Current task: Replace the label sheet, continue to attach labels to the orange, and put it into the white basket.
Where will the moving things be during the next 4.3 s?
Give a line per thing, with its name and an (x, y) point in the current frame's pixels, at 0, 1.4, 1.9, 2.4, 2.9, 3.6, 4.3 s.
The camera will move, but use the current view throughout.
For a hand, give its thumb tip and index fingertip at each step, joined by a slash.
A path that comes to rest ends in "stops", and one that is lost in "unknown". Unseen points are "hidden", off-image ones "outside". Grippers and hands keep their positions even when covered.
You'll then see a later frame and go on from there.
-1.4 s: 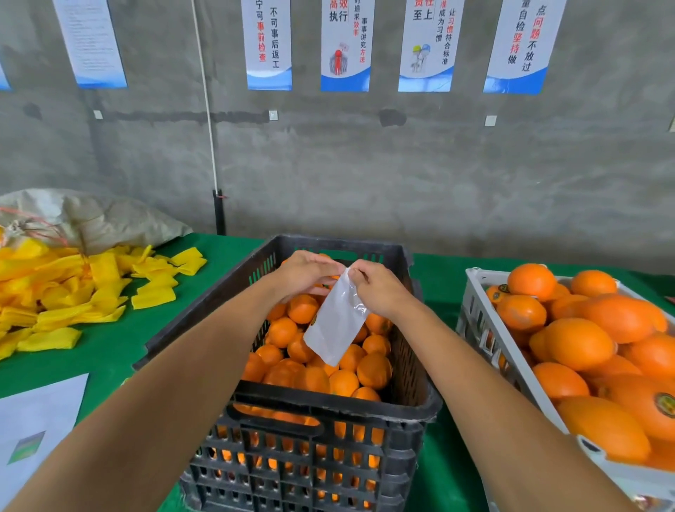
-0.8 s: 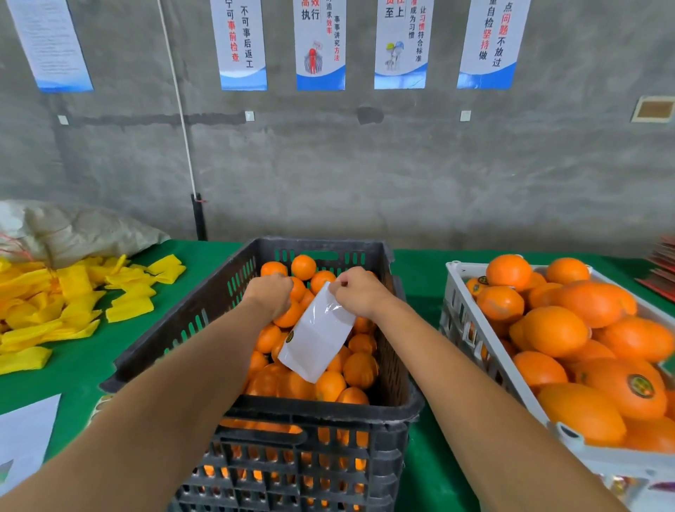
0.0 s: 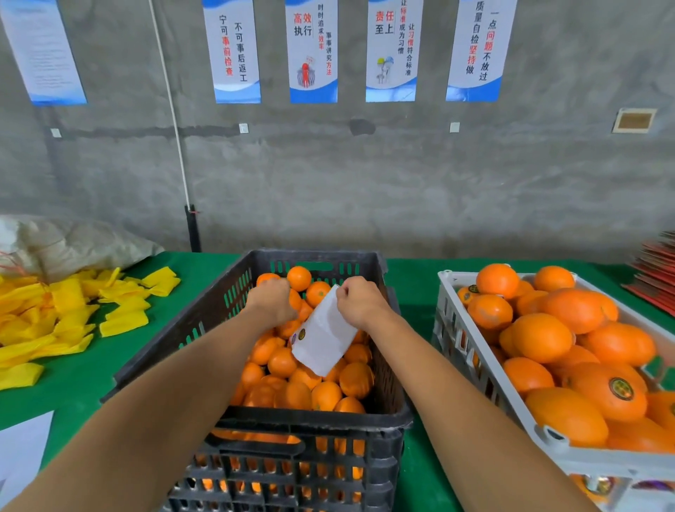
white label sheet: (324, 333) hidden hidden (319, 309) (324, 270) (326, 303) (322, 307)
orange: (290, 302) (499, 329) (516, 344) stops
left hand: (294, 313)/(286, 302) (507, 320)/(487, 320) (529, 308)/(506, 325) (354, 228)/(352, 250) (301, 264)/(290, 243) (311, 257)/(318, 269) (315, 260)/(318, 269)

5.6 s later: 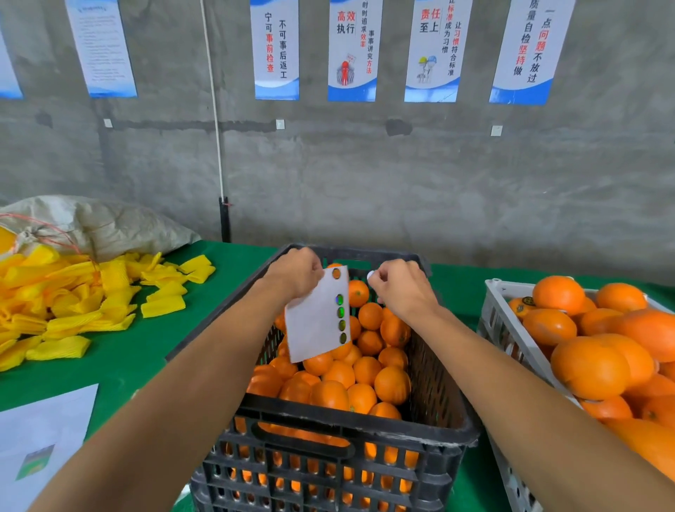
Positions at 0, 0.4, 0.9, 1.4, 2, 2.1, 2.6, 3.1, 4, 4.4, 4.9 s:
white label sheet: (317, 315) (309, 343) (325, 323) (325, 324) (322, 326) (323, 319) (433, 279) (507, 268) (373, 312) (350, 289) (357, 308)
orange: (356, 293) (356, 293) (356, 293) (332, 268) (337, 269) (342, 267) (491, 246) (633, 294) (611, 297) stops
left hand: (320, 268)/(317, 279) (289, 302)/(287, 281) (309, 278)/(307, 271) (307, 284)/(303, 275) (310, 280)/(309, 271) (318, 275)/(320, 266) (430, 254)/(449, 234) (484, 263)/(493, 238) (361, 265)/(359, 275) (341, 271)/(340, 273) (345, 282)/(362, 275)
right hand: (376, 272)/(379, 289) (367, 269)/(371, 274) (352, 258)/(343, 249) (337, 272)/(339, 278) (354, 280)/(328, 265) (357, 278)/(334, 259) (480, 265)/(479, 232) (631, 297)/(642, 281) (413, 260)/(411, 260) (349, 269)/(353, 263) (367, 266)/(361, 266)

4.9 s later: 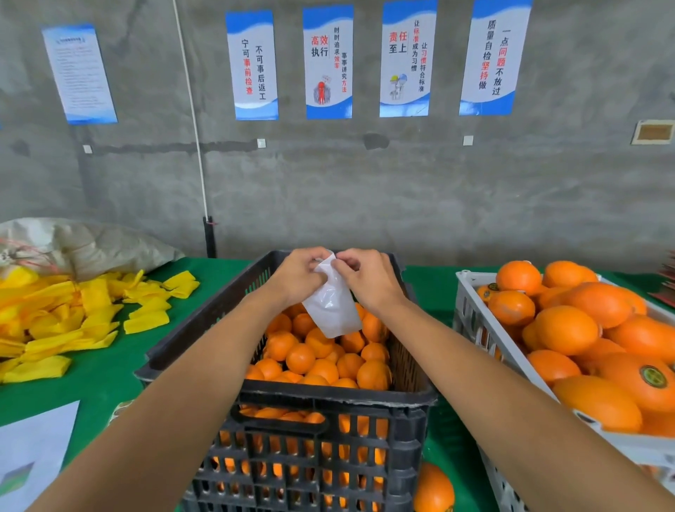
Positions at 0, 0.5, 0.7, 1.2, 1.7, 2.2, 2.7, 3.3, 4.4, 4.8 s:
white label sheet: (332, 301) (296, 310) (275, 321) (276, 319) (298, 308) (354, 266) (549, 245) (559, 252) (297, 289) (306, 306)
orange: hidden (298, 359) (298, 359) (298, 359) (317, 380) (369, 289) (625, 287) (592, 291) hidden hidden
small round sticker: hidden (334, 289) (312, 327) hidden hidden hidden hidden hidden hidden hidden
left hand: (320, 277)/(336, 270) (287, 291)/(294, 279) (266, 294)/(263, 284) (267, 290)/(264, 277) (300, 291)/(298, 292) (357, 268)/(357, 262) (529, 267)/(529, 261) (522, 258)/(524, 256) (292, 263)/(296, 277) (301, 267)/(302, 292)
right hand: (339, 261)/(335, 262) (342, 284)/(340, 296) (314, 322)/(320, 325) (303, 368)/(303, 371) (314, 399)/(314, 381) (358, 312)/(369, 277) (605, 308)/(633, 269) (586, 283)/(588, 279) (304, 282)/(306, 273) (306, 274)/(307, 286)

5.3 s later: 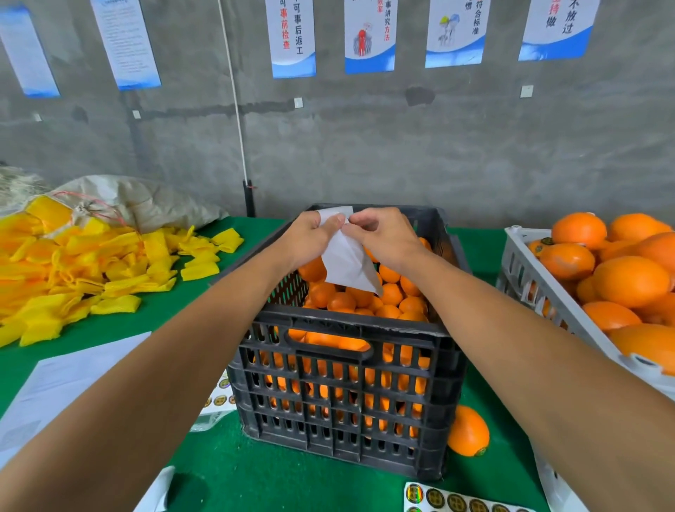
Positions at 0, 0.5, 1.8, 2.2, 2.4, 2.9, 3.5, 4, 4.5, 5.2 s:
white label sheet: (347, 253) (351, 257) (310, 241) stops
orange: hidden hidden (337, 285) (337, 285) (337, 285) (337, 285) (337, 285) (337, 285) (337, 285) (345, 297)
left hand: (343, 214)/(333, 240) (343, 215)/(339, 240) (309, 222)/(307, 229) (310, 223)/(308, 228) (309, 223)/(307, 227) (311, 223)/(309, 229) stops
right hand: (346, 225)/(345, 227) (361, 223)/(354, 228) (335, 287)/(344, 284) (338, 300)/(339, 292) (341, 294)/(341, 292) (338, 279)/(337, 279) (348, 294)/(343, 289) (356, 316)/(352, 304) (354, 313)/(362, 313) (350, 329)/(337, 307)

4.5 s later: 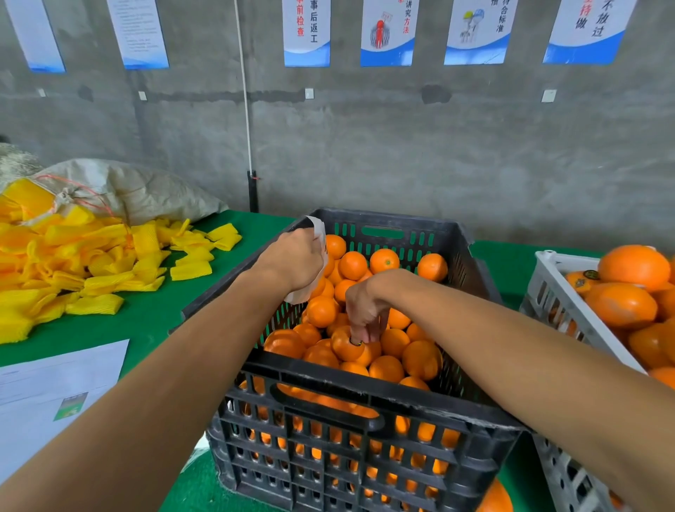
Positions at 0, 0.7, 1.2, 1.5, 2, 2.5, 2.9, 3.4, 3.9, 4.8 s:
white label sheet: (312, 260) (313, 259) (363, 240) (536, 182) outside (610, 272) (375, 237) (333, 266) (357, 273) (352, 276)
orange: (348, 342) (351, 346) (404, 267) outside outside hidden hidden hidden hidden hidden
left hand: (315, 236)/(312, 241) (316, 236)/(313, 244) (365, 221)/(356, 242) (522, 215)/(504, 229) outside (584, 216)/(573, 234) (371, 225)/(374, 229) (343, 237)/(334, 233) (341, 254)/(349, 214) (352, 249)/(355, 253)
right hand: (356, 341)/(366, 340) (352, 359)/(338, 329) (373, 278)/(388, 236) (516, 249)/(536, 202) outside outside (389, 234)/(388, 225) (356, 247)/(354, 249) (359, 262)/(359, 256) (368, 268)/(359, 259)

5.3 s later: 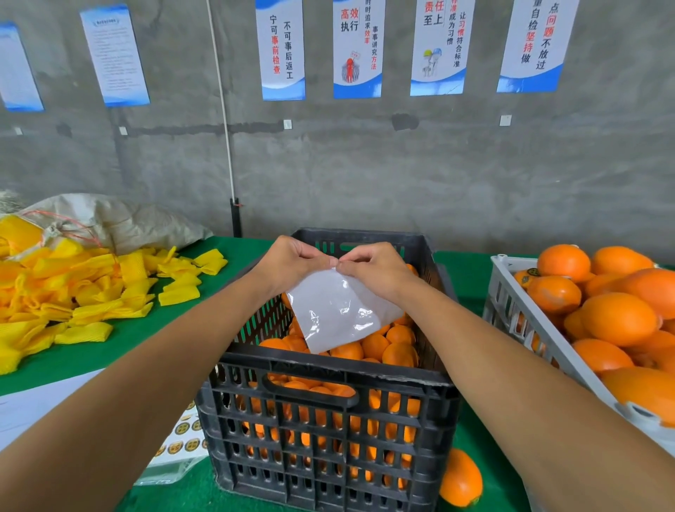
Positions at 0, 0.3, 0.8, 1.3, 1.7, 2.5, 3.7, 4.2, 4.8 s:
white label sheet: (337, 308) (321, 321) (303, 326) (307, 318) (305, 313) (305, 316) (448, 250) (650, 255) (607, 272)
orange: hidden (333, 278) (333, 278) (333, 278) (333, 278) (331, 278) (525, 203) outside outside
small round sticker: hidden (354, 263) hidden hidden hidden hidden hidden outside outside
left hand: (335, 260)/(333, 265) (320, 276)/(321, 275) (299, 278)/(301, 279) (298, 270)/(309, 268) (299, 267)/(313, 260) (293, 271)/(306, 263) (423, 239)/(441, 226) (603, 260)/(655, 217) (586, 245)/(603, 222)
right hand: (338, 264)/(335, 264) (359, 262)/(355, 260) (357, 278)/(357, 253) (345, 260)/(342, 243) (335, 268)/(333, 253) (328, 275)/(340, 266) (499, 240)/(504, 199) outside outside

